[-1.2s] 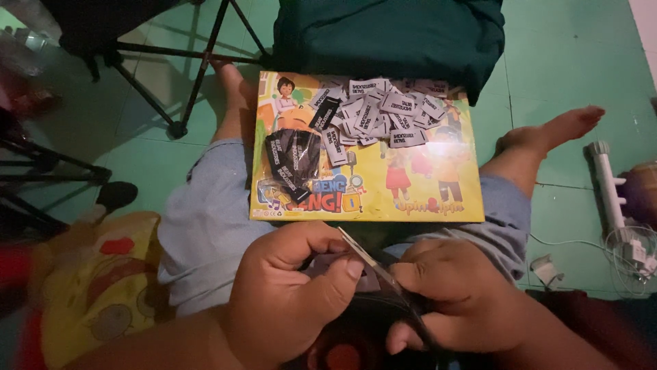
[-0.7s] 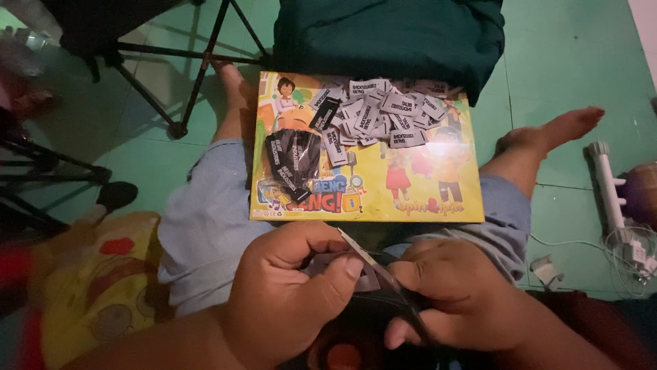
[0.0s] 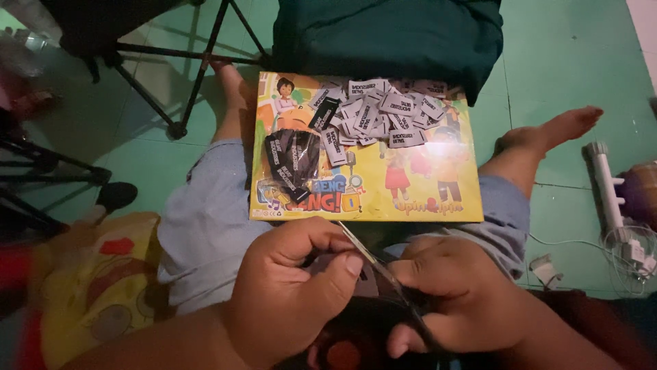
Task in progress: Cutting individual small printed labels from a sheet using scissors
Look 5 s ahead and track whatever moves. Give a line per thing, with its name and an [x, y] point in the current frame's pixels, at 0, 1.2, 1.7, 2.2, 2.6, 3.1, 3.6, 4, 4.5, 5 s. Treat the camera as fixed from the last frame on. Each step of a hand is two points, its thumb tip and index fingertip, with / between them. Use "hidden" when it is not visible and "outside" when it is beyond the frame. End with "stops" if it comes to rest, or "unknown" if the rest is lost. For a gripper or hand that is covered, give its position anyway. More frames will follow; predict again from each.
black-handled scissors: [394, 284] [394, 283] [393, 284] [393, 283] [393, 282] [426, 193] [366, 182] [382, 131] [406, 244] [414, 225]
small grey printed label: [363, 280] [361, 277] [365, 284] [368, 284] [366, 278] [355, 227] [333, 221] [362, 142] [359, 121] [359, 121]
left hand: [352, 260]/[356, 253] [347, 256]/[352, 250] [355, 261]/[362, 264] [359, 263]/[363, 263] [358, 259]/[362, 257] [351, 215]/[352, 214] [340, 201]/[345, 203] [315, 220]/[312, 228] [306, 202]/[301, 196] [296, 197]/[300, 197]
right hand: [394, 352]/[377, 299] [386, 342]/[385, 298] [397, 355]/[373, 288] [393, 350]/[373, 292] [385, 338]/[373, 287] [394, 251]/[392, 222] [341, 205]/[350, 195] [385, 142]/[381, 131] [415, 282]/[413, 266] [424, 224]/[421, 210]

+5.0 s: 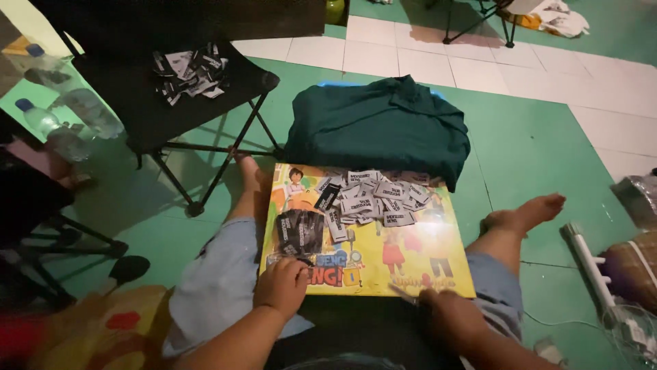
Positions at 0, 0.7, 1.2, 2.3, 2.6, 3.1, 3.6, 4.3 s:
black-handled scissors: [413, 299] [396, 291] [393, 277] stops
small black and grey printed label: [301, 260] [307, 251] [308, 256] [315, 248] [314, 254] [310, 253] [315, 258] [322, 274]
left hand: [304, 271]/[306, 270] [310, 275]/[305, 280] [315, 280]/[311, 272] [291, 261]/[304, 257] [298, 261]/[307, 259] [304, 263]/[305, 263] [300, 265]/[300, 261] [325, 287]/[322, 279]
right hand: [422, 298]/[418, 285] [399, 304]/[397, 297] [396, 295]/[393, 278] stops

